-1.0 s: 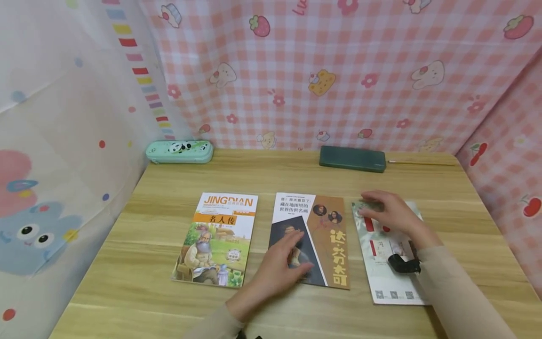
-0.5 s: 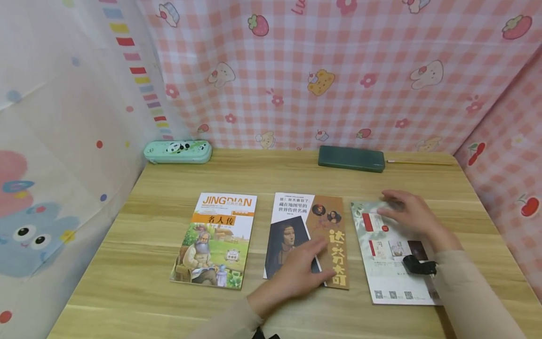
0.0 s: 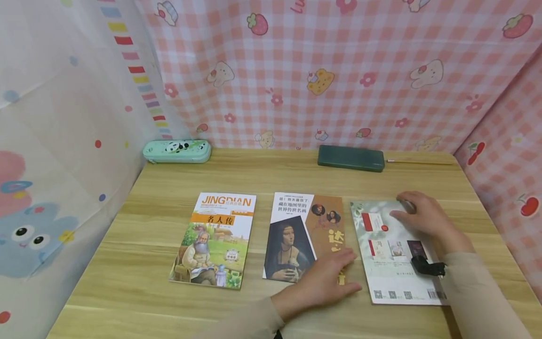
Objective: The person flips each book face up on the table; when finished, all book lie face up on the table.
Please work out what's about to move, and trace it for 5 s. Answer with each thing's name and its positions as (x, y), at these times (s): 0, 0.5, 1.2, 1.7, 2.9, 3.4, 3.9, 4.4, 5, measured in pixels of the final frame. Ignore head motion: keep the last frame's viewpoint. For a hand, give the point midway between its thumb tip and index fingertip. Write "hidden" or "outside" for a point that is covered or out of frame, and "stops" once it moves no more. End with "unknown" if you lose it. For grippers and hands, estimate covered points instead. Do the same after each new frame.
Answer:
white magazine with pale green back cover: (395, 250) (395, 250) (397, 249) (398, 248) (402, 241) (407, 228) (406, 220) (394, 220) (388, 230)
left hand: (354, 265) (373, 279) (367, 276) (367, 275) (360, 268) (356, 251) (355, 243) (352, 246) (355, 264)
right hand: (385, 203) (391, 205) (401, 206) (413, 205) (422, 202) (435, 186) (440, 179) (425, 180) (405, 184)

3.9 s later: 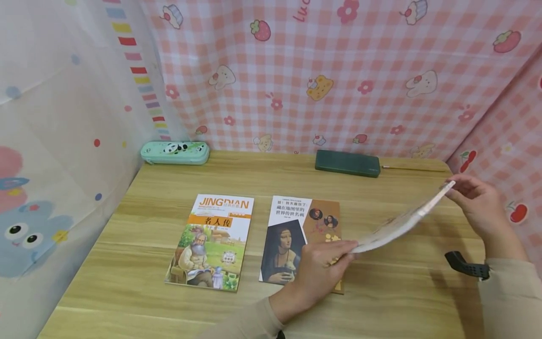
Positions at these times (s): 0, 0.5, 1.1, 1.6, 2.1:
white magazine with pale green back cover: (402, 223) (390, 223) (384, 234) (380, 245) (387, 250)
left hand: (353, 245) (349, 249) (352, 267) (354, 285) (345, 245)
right hand: (434, 185) (420, 185) (401, 189) (387, 195) (400, 208)

